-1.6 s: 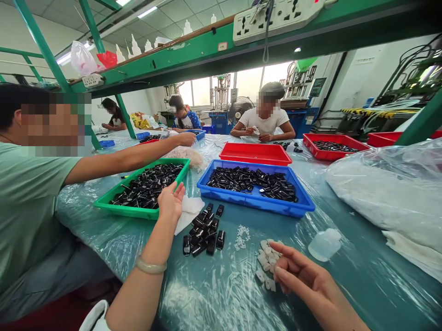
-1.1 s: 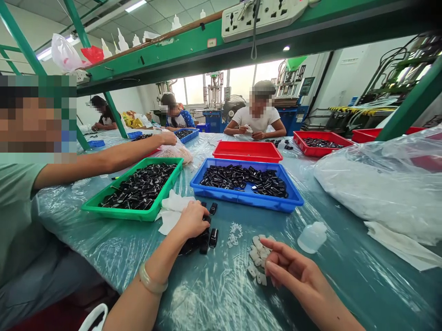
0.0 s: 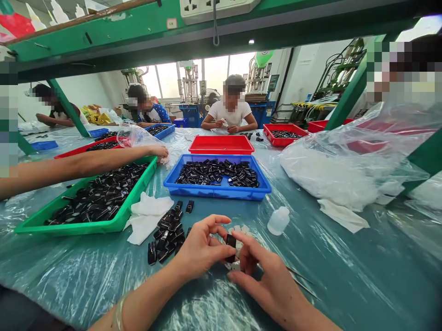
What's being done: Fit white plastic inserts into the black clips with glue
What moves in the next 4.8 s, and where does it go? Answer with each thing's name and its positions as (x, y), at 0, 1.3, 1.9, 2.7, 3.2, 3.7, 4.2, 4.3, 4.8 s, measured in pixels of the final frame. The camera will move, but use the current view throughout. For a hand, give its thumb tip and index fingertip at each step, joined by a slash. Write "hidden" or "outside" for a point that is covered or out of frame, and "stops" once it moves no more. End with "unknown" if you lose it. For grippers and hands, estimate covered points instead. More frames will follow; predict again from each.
black plastic clip: (231, 246) (233, 252) stops
left hand: (237, 252)/(231, 224) (239, 239)/(234, 257) (237, 239)/(234, 257) (236, 238)/(236, 258) (236, 238)/(237, 260) (235, 239)/(236, 260) (239, 243)/(235, 262) (239, 244)/(235, 262) (241, 256)/(237, 262)

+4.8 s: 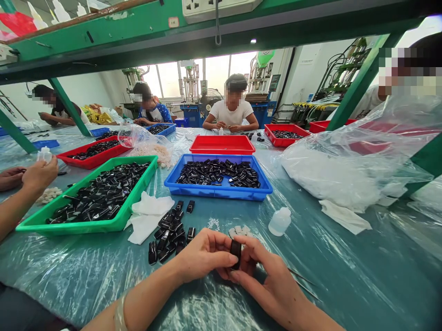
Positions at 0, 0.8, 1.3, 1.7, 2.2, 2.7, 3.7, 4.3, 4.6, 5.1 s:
black plastic clip: (235, 254) (231, 242) (232, 244) (240, 258) (242, 265) (244, 266) (243, 265) (245, 267) (244, 266) (246, 270)
small translucent glue bottle: (279, 222) (279, 222) (277, 218) (265, 234) (259, 245) (258, 249) (258, 253) stops
left hand: (242, 257)/(238, 263) (235, 241)/(239, 249) (235, 241)/(241, 250) (246, 266)/(248, 266) (247, 276)/(249, 281) (247, 277)/(244, 285) (248, 276)/(244, 282) (249, 277)/(244, 286) (248, 275)/(245, 282) (250, 280)/(243, 289)
right hand: (237, 267)/(230, 241) (275, 210)/(302, 193) (266, 219)/(267, 210) (274, 231)/(254, 217) (273, 235)/(249, 229) (268, 238)/(249, 232) (270, 244)/(250, 236) (269, 243)/(249, 235) (270, 241)/(250, 236) (268, 238)/(249, 234)

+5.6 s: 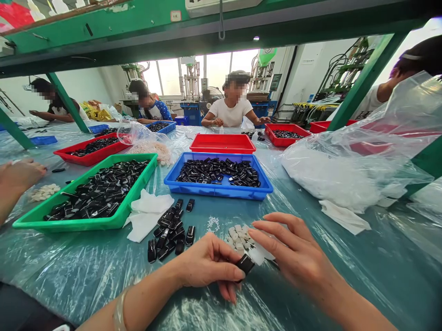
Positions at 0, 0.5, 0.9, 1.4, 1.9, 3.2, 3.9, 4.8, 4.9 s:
black plastic clip: (245, 265) (247, 269) (245, 264) (247, 268) (246, 267) (217, 218) (223, 231) (230, 243) (231, 245)
small translucent glue bottle: (260, 252) (260, 251) (259, 251) (260, 251) (260, 252) (281, 218) (278, 221) stops
left hand: (250, 275)/(244, 284) (253, 277)/(244, 287) (251, 275)/(243, 283) (252, 279)/(244, 286) (251, 278)/(244, 287) (228, 228)/(227, 228) (234, 239)/(232, 234) (238, 254)/(241, 245) (239, 254)/(242, 246)
right hand: (273, 236)/(251, 234) (267, 237)/(249, 233) (269, 241)/(250, 233) (269, 237)/(250, 233) (272, 237)/(249, 234) (267, 217)/(272, 213) (277, 216)/(293, 195) (249, 266)/(243, 276) (249, 265)/(243, 275)

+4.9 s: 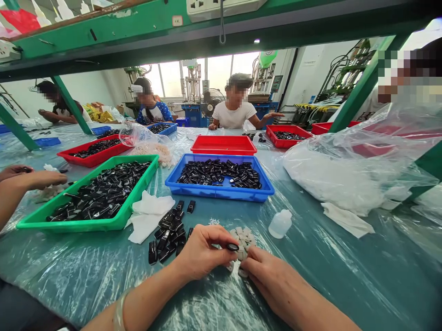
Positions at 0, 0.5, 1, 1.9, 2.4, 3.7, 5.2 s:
black plastic clip: (232, 247) (234, 252) (234, 257) (235, 261) (208, 213) (232, 255) (235, 265)
left hand: (240, 256)/(243, 248) (241, 261)/(245, 253) (243, 264)/(249, 260) (244, 273)/(229, 278) (220, 221)/(216, 211) (237, 268)/(245, 271) (241, 278)/(247, 282)
right hand: (251, 268)/(244, 278) (255, 253)/(243, 261) (255, 265)/(240, 261) (244, 257)/(231, 262) (242, 243)/(231, 240) (240, 251)/(247, 260) (239, 259)/(242, 261)

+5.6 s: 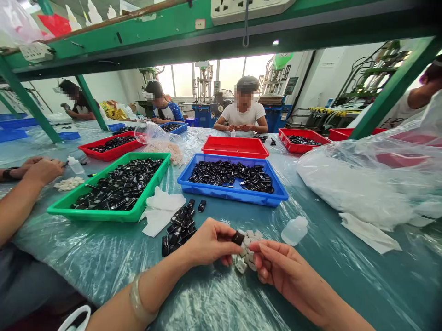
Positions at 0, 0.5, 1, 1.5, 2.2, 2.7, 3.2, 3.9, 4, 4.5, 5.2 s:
black plastic clip: (202, 206) (202, 206) (215, 211) (232, 218) (265, 251) (264, 254) (253, 243) (262, 258) stops
small translucent glue bottle: (294, 231) (294, 231) (294, 231) (294, 231) (294, 231) (294, 231) (296, 229) (278, 244) (277, 245) (276, 251) (277, 252)
left hand: (246, 251)/(244, 250) (151, 175)/(149, 178) (203, 207)/(208, 200) (229, 221)/(231, 207) (268, 272)/(265, 255) (266, 263)/(265, 266) (260, 256)/(259, 253) (266, 274)/(266, 276) (267, 276)/(265, 279) (267, 276)/(263, 286) (265, 274)/(262, 283)
right hand: (257, 244)/(250, 248) (251, 250)/(246, 253) (248, 251)/(245, 253) (252, 249)/(246, 241) (264, 238)/(257, 244) (266, 240)/(260, 236) (282, 231)/(288, 213) (295, 239)/(266, 225) (293, 238)/(265, 226) (287, 239)/(264, 231) (289, 242)/(266, 235)

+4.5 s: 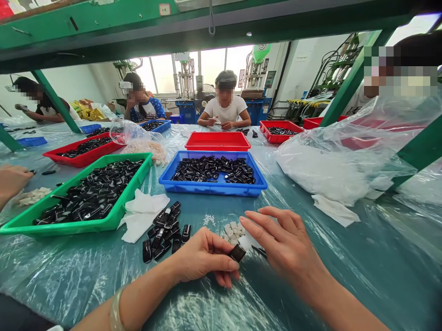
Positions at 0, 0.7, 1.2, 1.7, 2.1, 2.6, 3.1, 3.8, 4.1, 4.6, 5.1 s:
black plastic clip: (237, 254) (235, 252) (238, 256) (237, 254) (239, 258) (237, 255) (239, 260) (237, 255) (241, 261) (235, 248) (210, 216)
small translucent glue bottle: (251, 240) (251, 241) (251, 242) (252, 243) (253, 243) (254, 244) (252, 243) (254, 245) (253, 243) (256, 237) (275, 210)
left hand: (244, 265)/(242, 275) (242, 263)/(241, 272) (244, 266)/(241, 275) (241, 265)/(242, 271) (243, 270)/(242, 276) (240, 265)/(240, 271) (243, 272)/(241, 280) (241, 266)/(240, 272) (244, 272)/(242, 281) (242, 261)/(242, 264) (222, 224)/(223, 218)
right hand: (262, 227)/(241, 222) (263, 229)/(243, 225) (260, 232)/(243, 225) (261, 230)/(244, 225) (260, 230)/(244, 225) (262, 229)/(244, 226) (261, 232)/(244, 225) (263, 230)/(244, 227) (263, 230)/(244, 226) (268, 223)/(247, 218) (262, 211)/(266, 205)

